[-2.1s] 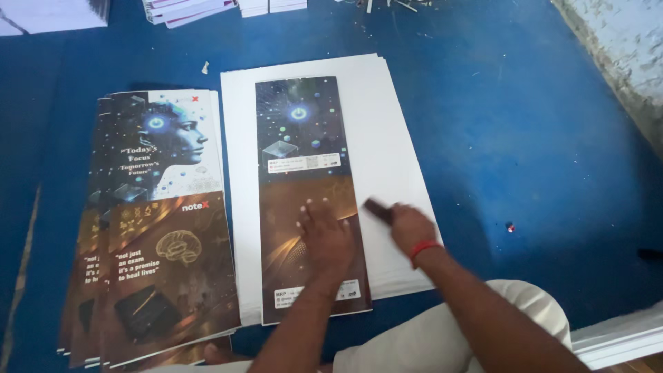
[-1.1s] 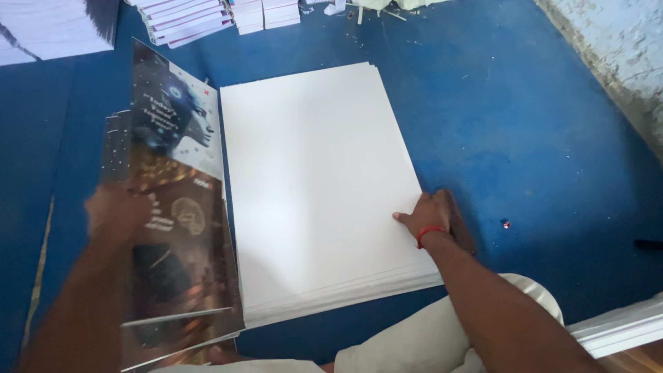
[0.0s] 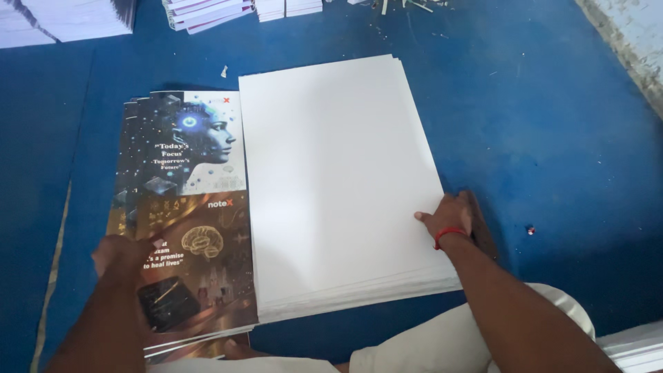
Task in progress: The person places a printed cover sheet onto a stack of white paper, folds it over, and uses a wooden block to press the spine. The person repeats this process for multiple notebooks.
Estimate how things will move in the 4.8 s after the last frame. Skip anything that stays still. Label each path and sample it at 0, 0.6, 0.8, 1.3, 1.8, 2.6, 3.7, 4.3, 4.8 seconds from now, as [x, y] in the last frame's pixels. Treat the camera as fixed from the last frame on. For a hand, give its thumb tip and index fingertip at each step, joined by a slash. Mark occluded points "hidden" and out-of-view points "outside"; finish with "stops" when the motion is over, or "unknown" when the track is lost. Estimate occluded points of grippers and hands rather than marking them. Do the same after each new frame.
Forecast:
printed cover sheet with white back: [342, 176] [342, 176] [342, 176] [342, 176] [342, 176] [339, 170] [353, 164] [343, 178] [193, 200]
left hand: [163, 240]/[127, 248] [159, 241]/[141, 244] [160, 241]/[138, 243] [159, 244]/[134, 254] [236, 204]/[204, 194] [277, 221]/[245, 215] [295, 213]/[282, 221] [319, 175]/[315, 183] [312, 190]/[316, 190]
right hand: [415, 215]/[450, 204] [416, 215]/[447, 204] [415, 214]/[447, 203] [415, 214]/[447, 204] [413, 212]/[445, 203] [414, 214]/[450, 204] [418, 193]/[423, 163] [348, 233]/[347, 208] [356, 236]/[359, 222]

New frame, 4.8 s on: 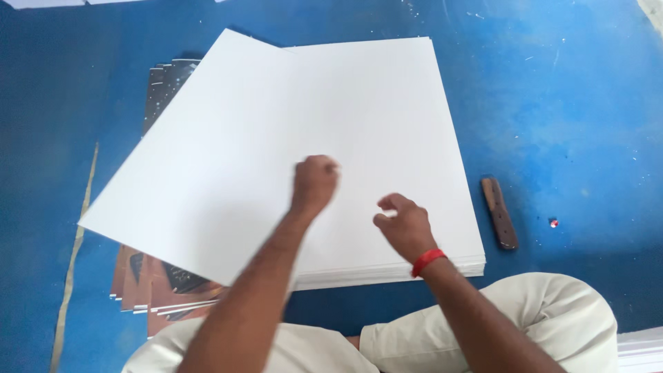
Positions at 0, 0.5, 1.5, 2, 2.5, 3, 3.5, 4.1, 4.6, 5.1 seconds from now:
printed cover sheet with white back: [212, 171] [222, 173] [385, 152] [374, 156] [364, 142] [361, 148] [359, 152] stops
left hand: [332, 169]/[335, 169] [267, 221]/[247, 192] [342, 215]/[334, 186] [334, 228]/[310, 178] [318, 238]/[312, 183] [320, 242]/[308, 183] [318, 243]/[309, 181] [320, 244]/[311, 181] [305, 194]/[297, 166] [311, 184]/[305, 183]
right hand: [375, 219]/[379, 206] [340, 232]/[341, 228] [488, 147]/[481, 117] [368, 171]/[356, 160] [347, 182]/[364, 125] [345, 199]/[357, 140] [339, 205]/[350, 148] [337, 205]/[351, 149] stops

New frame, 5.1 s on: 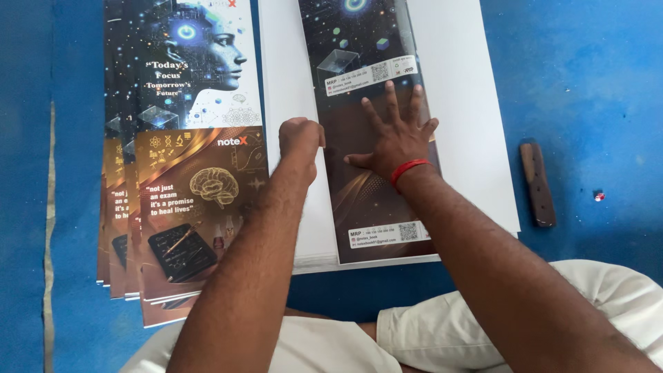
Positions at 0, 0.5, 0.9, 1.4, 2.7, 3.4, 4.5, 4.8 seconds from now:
printed cover sheet with white back: [375, 105] [374, 104] [374, 108] [371, 103] [364, 108] [363, 105] [356, 108] [356, 107]
dark wooden block: [538, 183] [538, 183] [538, 183] [538, 183] [538, 183] [533, 178] [409, 76] [408, 75]
left hand: [319, 138]/[312, 137] [319, 134]/[308, 117] [346, 129]/[342, 116] [345, 130]/[346, 101] [356, 131]/[350, 100] stops
right hand: [347, 165]/[365, 101] [348, 165]/[365, 103] [348, 164]/[363, 102] [394, 122]/[419, 86] [500, 158]/[518, 141] [521, 178]/[542, 175] [386, 112]/[384, 90] [386, 112]/[383, 89]

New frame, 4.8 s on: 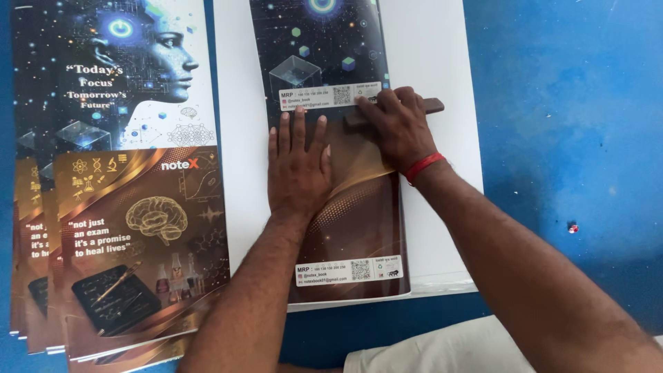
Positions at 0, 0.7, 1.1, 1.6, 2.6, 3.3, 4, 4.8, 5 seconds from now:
dark wooden block: [395, 114] [400, 153] [400, 188] [404, 218] [406, 253] [406, 291] [418, 280] [416, 248] [414, 235]
right hand: [366, 129]/[363, 104] [373, 157]/[376, 149] [381, 190]/[378, 179] [381, 220]/[376, 207] [392, 261]/[375, 237] [388, 285]/[376, 279] [399, 280]/[381, 262] [390, 257]/[378, 231] [392, 237]/[387, 213]

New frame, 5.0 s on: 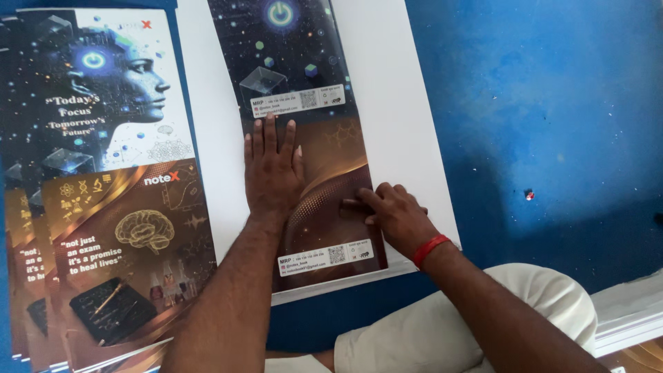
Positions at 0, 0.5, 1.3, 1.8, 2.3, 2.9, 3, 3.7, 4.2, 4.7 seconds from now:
printed cover sheet with white back: [304, 124] [302, 146] [298, 162] stops
dark wooden block: [383, 208] [378, 188] [368, 152] [362, 142] [357, 128] [351, 116] [350, 113] [346, 101] [343, 93] [337, 79]
left hand: [298, 150]/[290, 120] [298, 174]/[291, 144] [297, 193]/[288, 162] stops
right hand: [368, 217]/[361, 194] [364, 198]/[374, 183] [354, 157]/[363, 143] [350, 148]/[358, 134] [347, 133]/[355, 121] [340, 120]/[351, 107] [339, 119]/[350, 105] [337, 109]/[348, 92] [334, 99]/[346, 82] [329, 82]/[342, 73]

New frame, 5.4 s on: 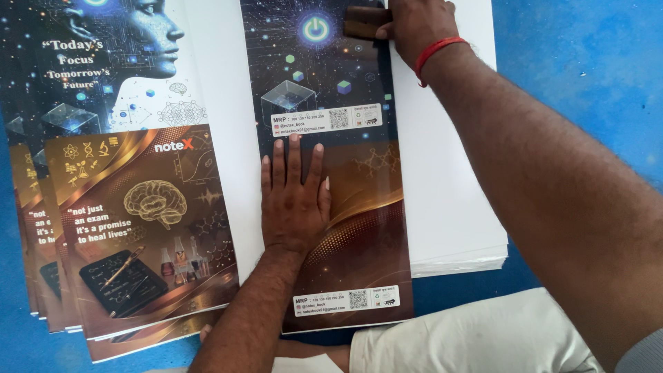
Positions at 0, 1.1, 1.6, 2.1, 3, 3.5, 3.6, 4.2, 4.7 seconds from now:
printed cover sheet with white back: [331, 147] [330, 144] [329, 142] [330, 142] [334, 136] [345, 173] [345, 181] [339, 170] [341, 169]
dark wooden block: [390, 21] hidden hidden hidden outside [458, 141] [453, 166] [430, 202] [412, 207]
left hand: [324, 182]/[318, 144] [324, 178]/[317, 141] [323, 178]/[317, 140] [323, 177]/[316, 140] [329, 172]/[324, 135] [340, 201]/[335, 168] [342, 208]/[333, 174] [382, 259]/[376, 231] [400, 259]/[371, 220]

